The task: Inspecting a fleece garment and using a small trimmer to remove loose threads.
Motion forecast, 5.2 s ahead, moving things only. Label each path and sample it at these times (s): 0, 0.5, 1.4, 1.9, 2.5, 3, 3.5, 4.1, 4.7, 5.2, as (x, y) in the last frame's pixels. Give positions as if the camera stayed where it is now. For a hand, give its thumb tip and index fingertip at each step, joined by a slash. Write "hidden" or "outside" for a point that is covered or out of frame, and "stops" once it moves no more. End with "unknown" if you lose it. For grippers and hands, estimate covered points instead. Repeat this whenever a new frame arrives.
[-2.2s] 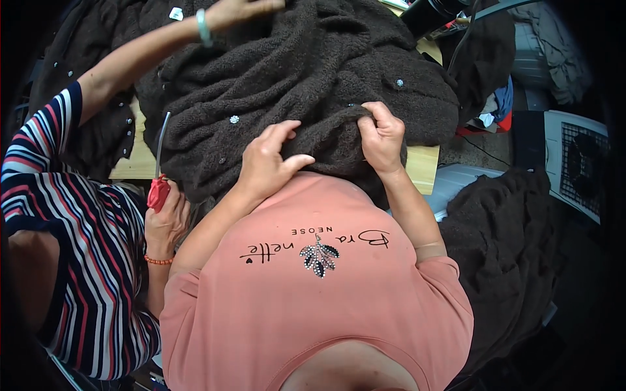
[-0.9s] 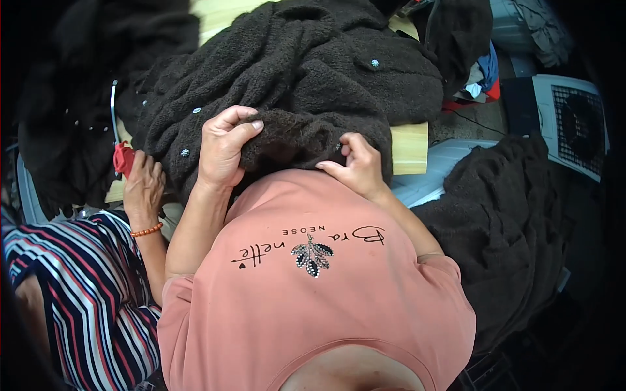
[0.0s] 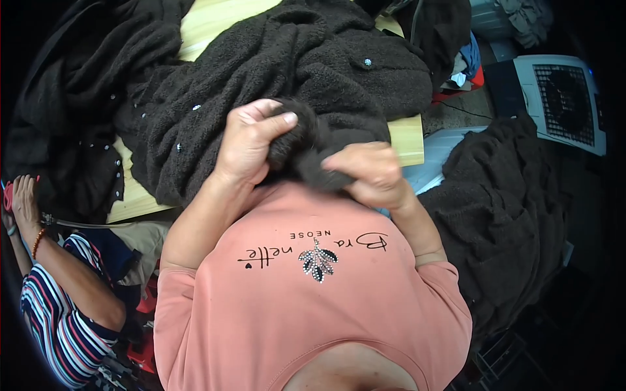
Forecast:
dark brown fleece cardigan: (264, 103) (256, 104) (253, 104) (253, 106) (252, 107) (256, 108) (255, 107) (257, 107) (277, 123) (297, 103)
left hand: (293, 115)/(296, 112) (296, 132)/(302, 131) (295, 133)/(297, 123) (289, 140)/(293, 132) (279, 136)/(289, 130) (290, 141)/(287, 134) (281, 144)/(285, 140) (280, 142)/(285, 138) (298, 131)/(299, 109) (375, 148)/(396, 140)
right hand: (348, 172)/(336, 159) (326, 142)/(312, 132) (320, 128)/(307, 121) (313, 138)/(300, 133) (309, 135)/(302, 131) (314, 137)/(303, 130) (309, 146)/(305, 141) (327, 114)/(317, 102) (356, 211)/(340, 211) (333, 148)/(345, 121)

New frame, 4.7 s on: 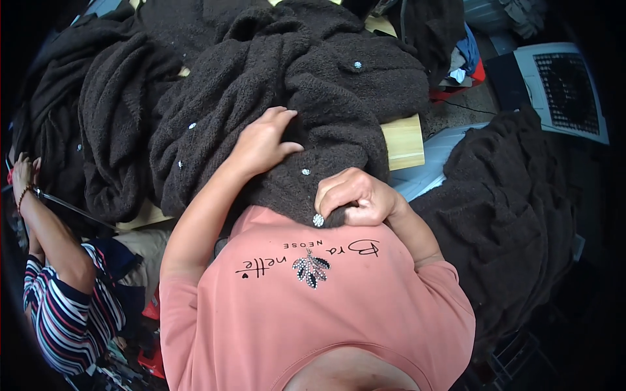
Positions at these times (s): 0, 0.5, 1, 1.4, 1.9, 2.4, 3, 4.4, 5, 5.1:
dark brown fleece cardigan: (274, 132) (291, 112) (269, 110) outside (574, 240) (498, 216) stops
dark brown fleece cardigan: (377, 74) (377, 74) (377, 74) (377, 74) (377, 74) (377, 74) (377, 74) (336, 124) (334, 150) (333, 152)
left hand: (289, 140)/(288, 118) (353, 152)/(373, 143) (263, 23)/(307, 19) unknown
right hand: (343, 216)/(326, 217) (319, 154)/(329, 127) (381, 211)/(389, 164) (398, 253)/(400, 233) (434, 283)/(434, 271) (425, 284)/(430, 272) (329, 170)/(331, 159) (336, 154)/(323, 133) (310, 127)/(291, 104) (289, 129)/(273, 125)

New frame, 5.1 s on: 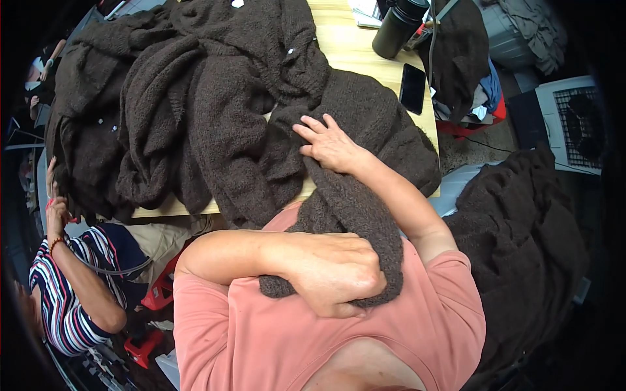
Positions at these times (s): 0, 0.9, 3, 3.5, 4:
dark brown fleece cardigan: (357, 176) (348, 205) (343, 114) (303, 142) (285, 137)
left hand: (349, 313)/(348, 285) (247, 123)/(257, 110) (113, 52)/(111, 45) (277, 113)/(272, 114) (284, 175)/(283, 168)
right hand: (320, 149)/(306, 142) (524, 238)/(530, 228) (511, 134)/(505, 122) (418, 140)/(415, 139) (316, 165)/(307, 145)

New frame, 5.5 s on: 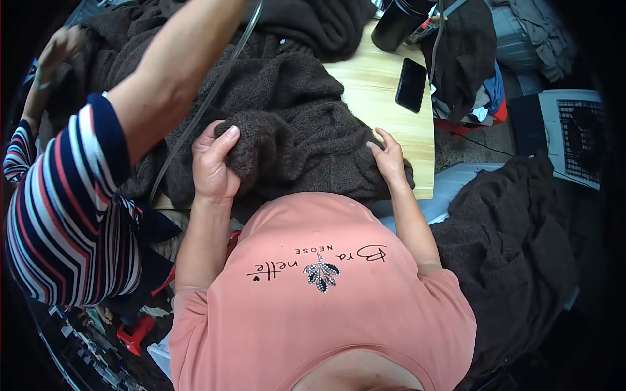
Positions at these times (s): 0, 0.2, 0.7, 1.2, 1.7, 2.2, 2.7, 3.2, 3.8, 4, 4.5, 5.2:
dark brown fleece cardigan: (289, 132) (290, 129) (273, 131) (263, 126) (264, 128) (265, 127) (268, 127) (266, 127) (268, 127) (269, 126) (276, 124) (264, 124)
left hand: (238, 132)/(242, 127) (246, 136)/(249, 131) (285, 136)/(285, 130) (296, 150)/(299, 145) (289, 159)/(292, 152) (277, 157)/(281, 152) (278, 150)/(278, 144) (292, 160)/(291, 156) (295, 168)/(294, 165) (296, 167)/(299, 166) (265, 140)/(269, 137) (308, 159)/(310, 164)
right hand: (369, 145)/(373, 135) (368, 151)/(371, 138) (325, 188)/(311, 181) (314, 160)/(303, 154) (305, 159)/(301, 150) (301, 152)/(299, 150) (347, 126)/(345, 117) (309, 159)/(302, 149) (303, 160)/(300, 157) (303, 159)/(302, 153) (344, 161)/(340, 151) (325, 174)/(321, 170)

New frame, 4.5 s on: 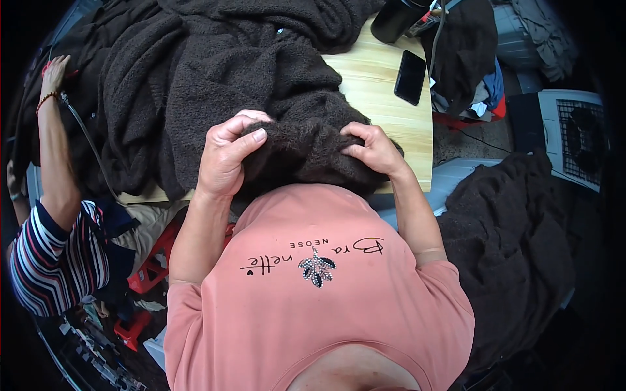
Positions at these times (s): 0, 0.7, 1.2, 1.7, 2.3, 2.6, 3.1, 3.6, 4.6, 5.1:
dark brown fleece cardigan: (274, 112) (262, 112) (259, 113) (259, 116) (259, 115) (259, 115) (261, 113) (260, 115) (263, 113) (268, 109)
left hand: (263, 129)/(268, 126) (309, 150)/(311, 156) (307, 153)/(309, 158) (306, 154)/(308, 160) (294, 152)/(301, 142) (292, 153)/(299, 145) (283, 149)/(294, 144) (276, 155)/(287, 147) (283, 154)/(286, 147) (259, 133)/(260, 133)
right hand: (344, 153)/(340, 143) (327, 167)/(323, 162) (330, 165)/(323, 164) (325, 166)/(320, 165) (323, 153)/(309, 145) (327, 158)/(304, 146) (318, 157)/(306, 151) (312, 152)/(301, 142) (306, 155)/(302, 144) (341, 152)/(334, 136)

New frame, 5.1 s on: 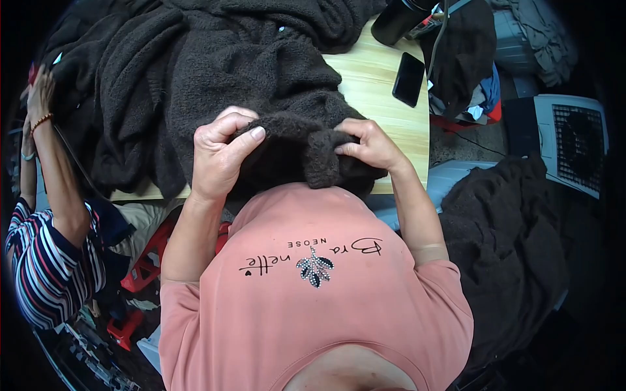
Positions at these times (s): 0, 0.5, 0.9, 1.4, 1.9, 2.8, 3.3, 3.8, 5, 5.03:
left hand: (261, 131)/(261, 131) (216, 114)/(225, 115) (205, 124)/(214, 125) (199, 125)/(207, 126) (300, 143)/(301, 141) (299, 150)/(303, 142) (295, 156)/(300, 147) (297, 153)/(301, 151) (295, 172)/(304, 170) (296, 173)/(305, 171)
right hand: (340, 152)/(333, 135) (367, 176)/(361, 160) (317, 196)/(309, 173) (343, 157)/(342, 150) (333, 170)/(329, 166) (313, 152)/(312, 147) (308, 159)/(308, 153) (315, 161)/(317, 159) (321, 162)/(314, 154) (321, 163)/(314, 157)

